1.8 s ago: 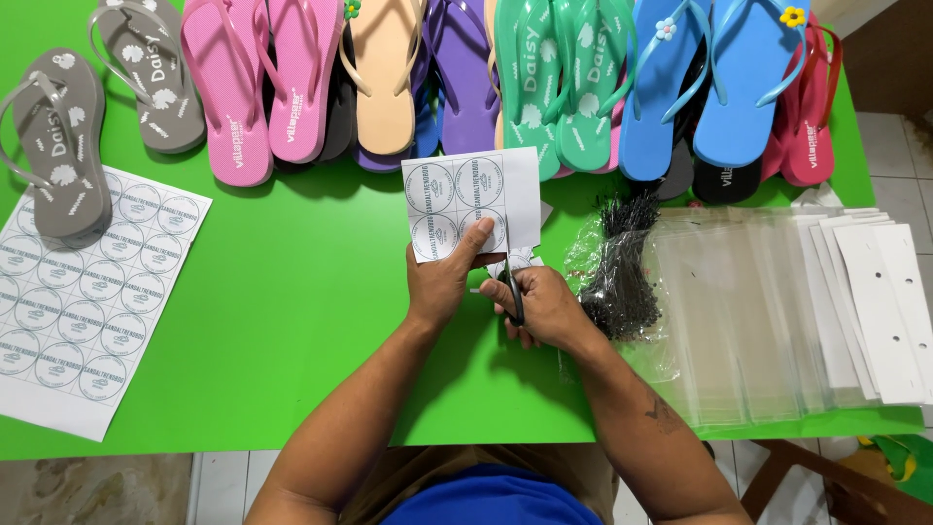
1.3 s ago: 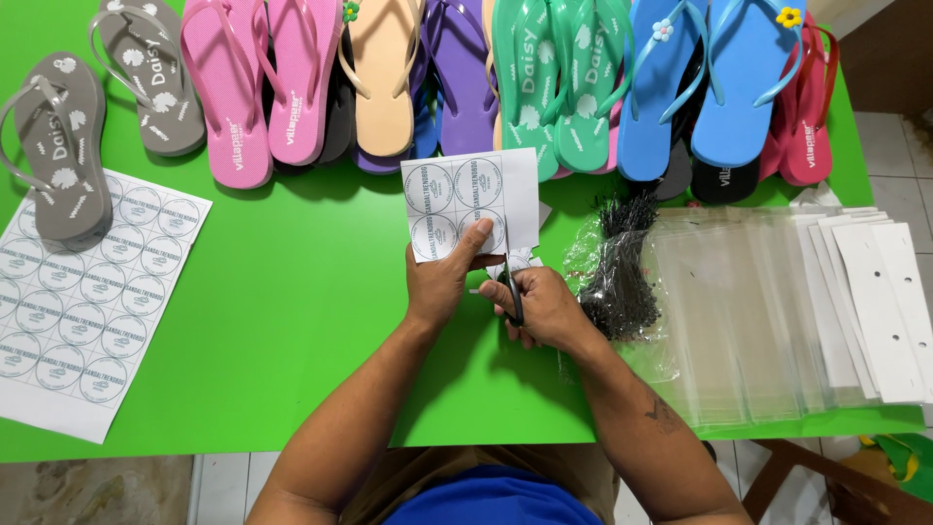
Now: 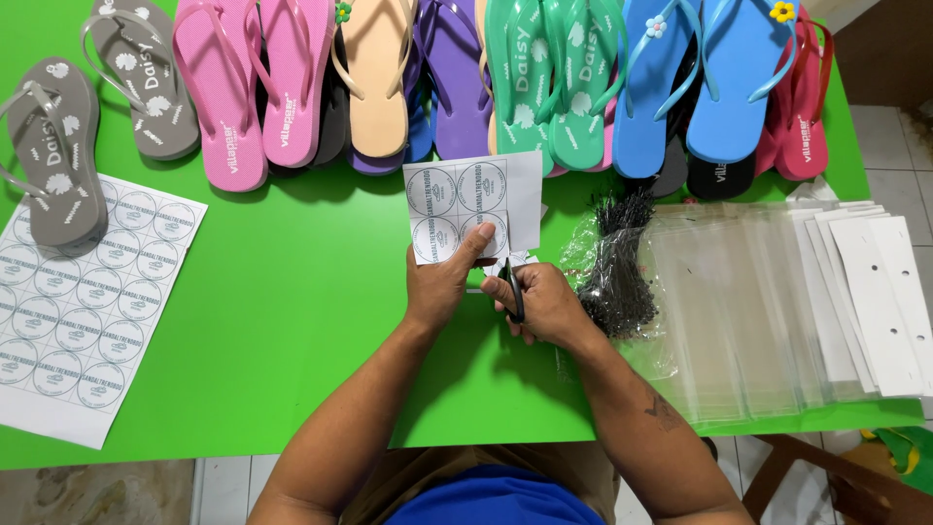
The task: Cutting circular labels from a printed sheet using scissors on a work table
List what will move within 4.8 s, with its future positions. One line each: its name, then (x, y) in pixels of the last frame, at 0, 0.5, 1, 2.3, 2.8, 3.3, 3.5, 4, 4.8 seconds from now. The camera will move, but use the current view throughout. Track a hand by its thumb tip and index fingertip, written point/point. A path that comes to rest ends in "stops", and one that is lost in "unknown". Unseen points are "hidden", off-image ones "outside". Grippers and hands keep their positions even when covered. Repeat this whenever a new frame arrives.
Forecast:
black-handled scissors: (513, 284) (516, 279) (515, 277) (522, 277) (521, 276) (522, 274) (521, 274) (531, 269) (530, 267)
small piece of printed label sheet: (471, 207) (478, 211) (477, 210) (488, 217) (487, 216) (486, 216) (487, 215) (497, 220) (497, 220)
left hand: (497, 224)/(481, 213) (506, 226)/(491, 221) (505, 225)/(490, 217) (513, 228)/(498, 239) (512, 229)/(498, 240) (512, 230)/(497, 235) (510, 228)/(495, 234) (521, 237)/(504, 251) (521, 235)/(503, 252)
right hand: (480, 278)/(500, 310) (484, 275)/(502, 307) (483, 275)/(501, 307) (489, 268)/(505, 301) (489, 269)/(505, 303) (490, 270)/(506, 302) (490, 271)/(506, 303) (497, 263)/(511, 298) (498, 261)/(512, 297)

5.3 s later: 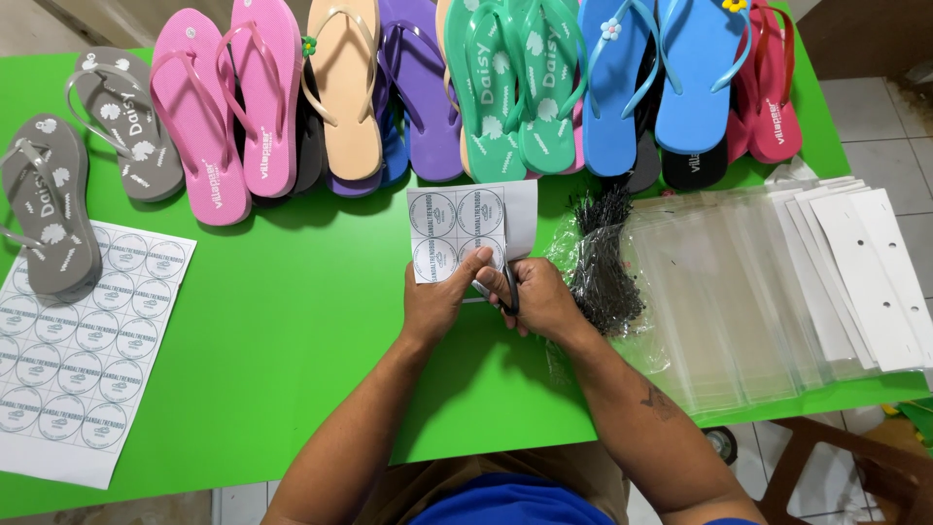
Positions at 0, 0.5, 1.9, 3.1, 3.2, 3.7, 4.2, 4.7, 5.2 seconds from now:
black-handled scissors: (510, 271) (510, 271) (520, 263) (518, 260) (519, 260) (523, 258) (523, 258) (523, 255) (542, 252)
left hand: (494, 242)/(481, 257) (498, 242)/(480, 258) (502, 247)/(481, 273) (501, 254)/(484, 271) (500, 253)/(483, 270) (508, 257)/(486, 273) (507, 256)/(489, 272) (505, 254)/(485, 271) (463, 226)/(458, 233)
right hand: (476, 270)/(494, 304) (476, 271)/(494, 303) (491, 255)/(505, 297) (489, 252)/(506, 296) (490, 252)/(506, 296) (491, 248)/(509, 294) (493, 250)/(512, 297) (491, 249)/(512, 293) (498, 260)/(515, 262)

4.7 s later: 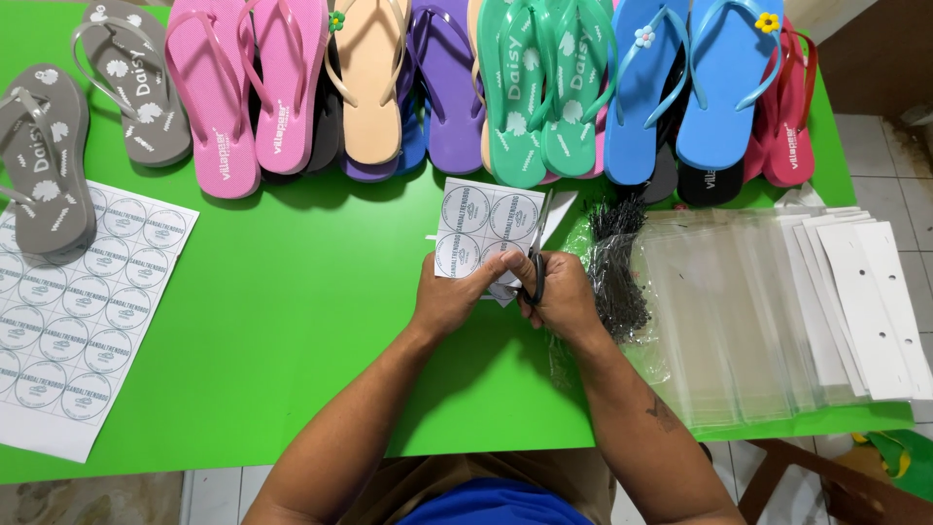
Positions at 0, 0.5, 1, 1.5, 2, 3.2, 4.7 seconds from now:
black-handled scissors: (538, 257) (557, 255) (535, 267) (497, 295) stops
small piece of printed label sheet: (488, 229) (489, 223) (450, 181) (482, 201) (491, 208) (488, 204) (475, 209)
left hand: (523, 254)/(500, 269) (483, 221)/(476, 228) (428, 198)/(427, 212) (458, 219)/(451, 233) (468, 222)/(464, 236) (466, 222)/(462, 235) (458, 214)/(455, 227)
right hand: (507, 247)/(523, 294) (512, 259)/(529, 263) (530, 262)/(507, 287) (474, 303)/(487, 321) (477, 296)/(485, 323) (473, 293)/(489, 325) (466, 297)/(488, 325)

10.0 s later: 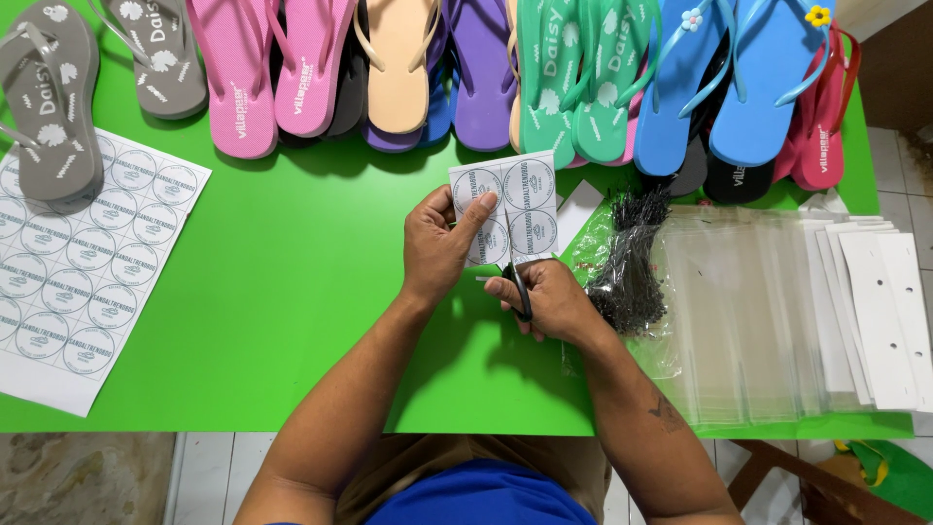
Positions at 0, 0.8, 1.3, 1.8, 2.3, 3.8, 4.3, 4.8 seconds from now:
small piece of printed label sheet: (504, 207) (507, 217) (507, 217) (506, 217) (507, 220) (509, 227) stops

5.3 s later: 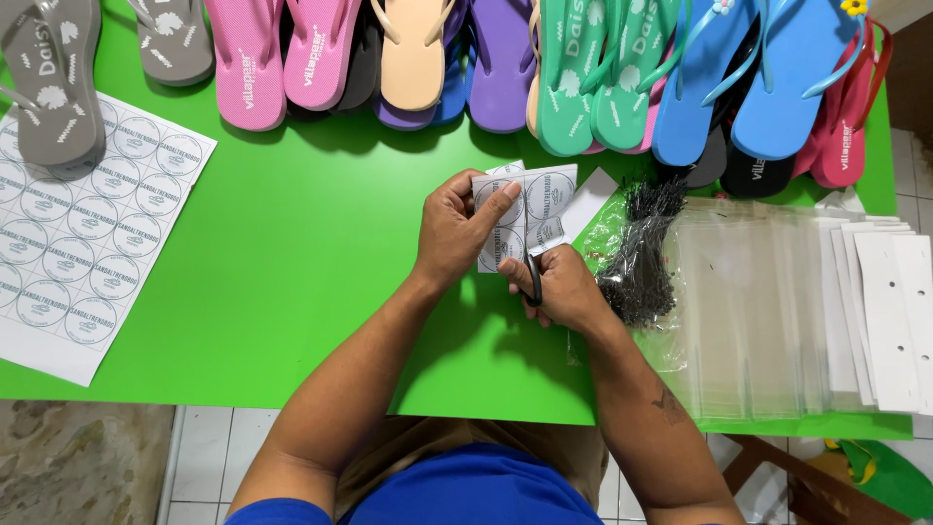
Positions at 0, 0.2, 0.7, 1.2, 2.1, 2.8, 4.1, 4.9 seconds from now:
black-handled scissors: (529, 260) (529, 261) (529, 260) (530, 258) (533, 255) (533, 254) (541, 244) (570, 235)
small piece of printed label sheet: (520, 216) (519, 218) (519, 217) (521, 221) (522, 225) (512, 231) (454, 191) (506, 226)
left hand: (516, 188)/(506, 195) (513, 185)/(504, 194) (514, 185)/(503, 196) (515, 189)/(507, 193) (517, 193)/(509, 196) (520, 197)/(512, 200) (449, 144)/(444, 157) (517, 189)/(505, 188)
right hand: (498, 258)/(516, 295) (496, 259)/(515, 296) (495, 262)/(513, 297) (496, 260)/(514, 295) (498, 256)/(515, 291) (502, 254)/(519, 292) (514, 247)/(515, 261) (533, 226)/(564, 207)

